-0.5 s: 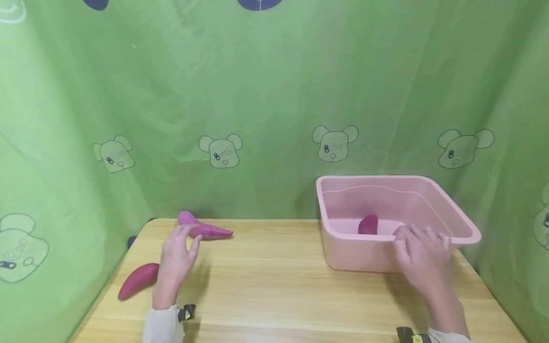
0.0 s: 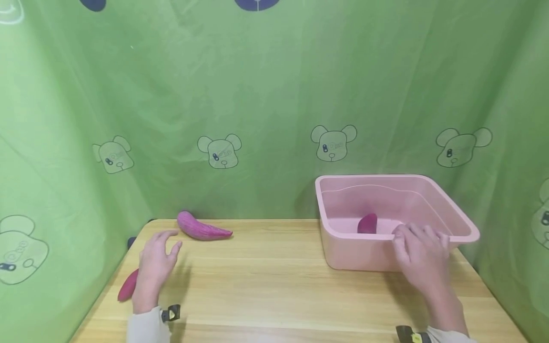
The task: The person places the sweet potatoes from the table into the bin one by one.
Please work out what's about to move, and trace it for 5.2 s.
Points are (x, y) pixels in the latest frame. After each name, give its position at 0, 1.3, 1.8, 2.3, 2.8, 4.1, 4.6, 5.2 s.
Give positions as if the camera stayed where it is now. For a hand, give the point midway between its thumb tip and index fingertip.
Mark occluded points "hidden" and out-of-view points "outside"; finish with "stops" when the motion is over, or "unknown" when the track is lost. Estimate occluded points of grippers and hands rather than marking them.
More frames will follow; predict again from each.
dark red sweet potato: (131, 284) (131, 284) (131, 284) (144, 272) (146, 273) (146, 274) (146, 270) (149, 261)
left hand: (194, 236) (174, 251) (172, 259) (170, 265) (171, 269) (170, 272) (171, 265) (176, 255)

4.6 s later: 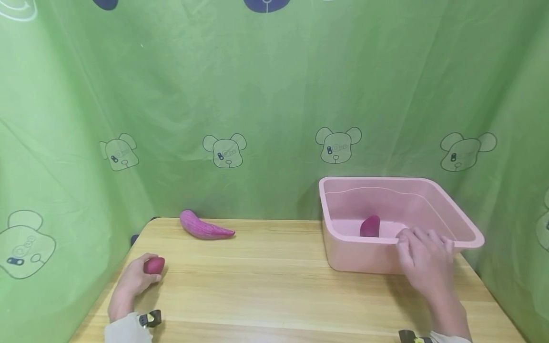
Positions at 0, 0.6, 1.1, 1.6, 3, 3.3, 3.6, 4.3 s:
dark red sweet potato: (152, 267) (156, 258) (157, 255) (156, 250) (160, 240) (160, 238) (161, 237) (166, 234)
left hand: (174, 263) (180, 253) (181, 250) (181, 245) (184, 232) (184, 230) (187, 227) (191, 226)

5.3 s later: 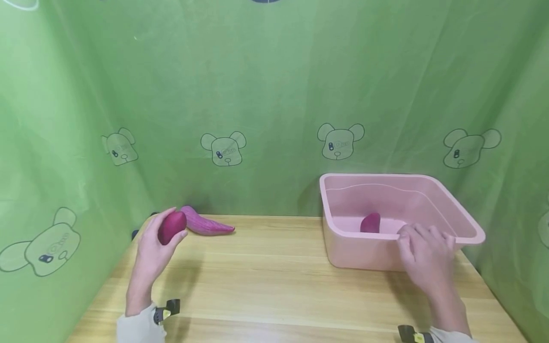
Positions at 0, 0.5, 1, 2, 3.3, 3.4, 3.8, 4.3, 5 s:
dark red sweet potato: (171, 228) (177, 226) (183, 224) (186, 224) (197, 222) (197, 222) (200, 220) (204, 218) (214, 215)
left hand: (196, 219) (201, 217) (208, 217) (211, 215) (221, 214) (222, 213) (226, 212) (229, 210) (239, 208)

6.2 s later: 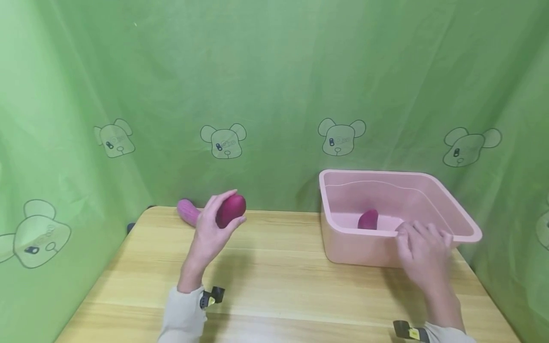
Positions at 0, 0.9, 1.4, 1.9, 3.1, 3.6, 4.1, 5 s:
dark red sweet potato: (230, 211) (243, 207) (250, 206) (258, 205) (276, 203) (284, 202) (292, 202) (306, 202)
left hand: (255, 204) (268, 200) (275, 200) (284, 199) (301, 198) (308, 197) (316, 198) (330, 198)

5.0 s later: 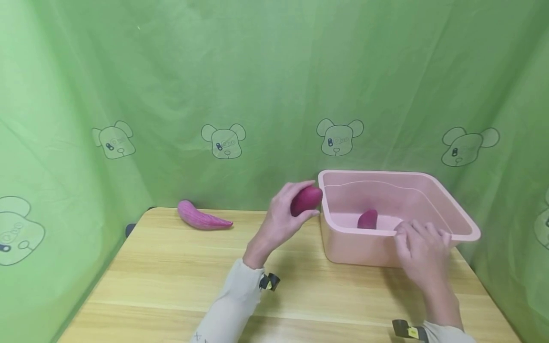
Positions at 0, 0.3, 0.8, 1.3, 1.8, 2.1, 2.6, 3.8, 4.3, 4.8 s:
dark red sweet potato: (305, 201) (309, 199) (317, 197) (325, 198) (336, 200) (342, 200) (350, 200) (361, 202) stops
left hand: (329, 197) (332, 196) (339, 194) (347, 195) (359, 197) (364, 198) (370, 200) (381, 201) stops

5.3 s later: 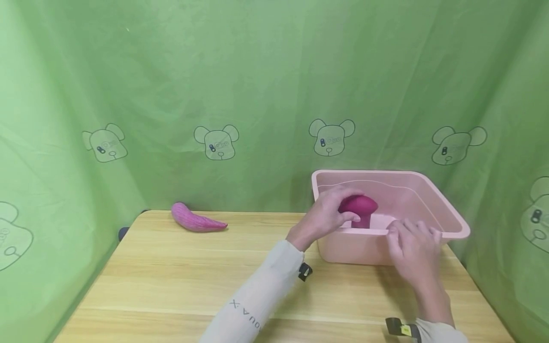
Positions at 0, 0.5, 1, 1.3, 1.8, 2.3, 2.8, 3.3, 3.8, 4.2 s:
left hand: (374, 205) (364, 207) (367, 209) (367, 210) (361, 207) (355, 208) (347, 209) (335, 212) (329, 214) (322, 217)

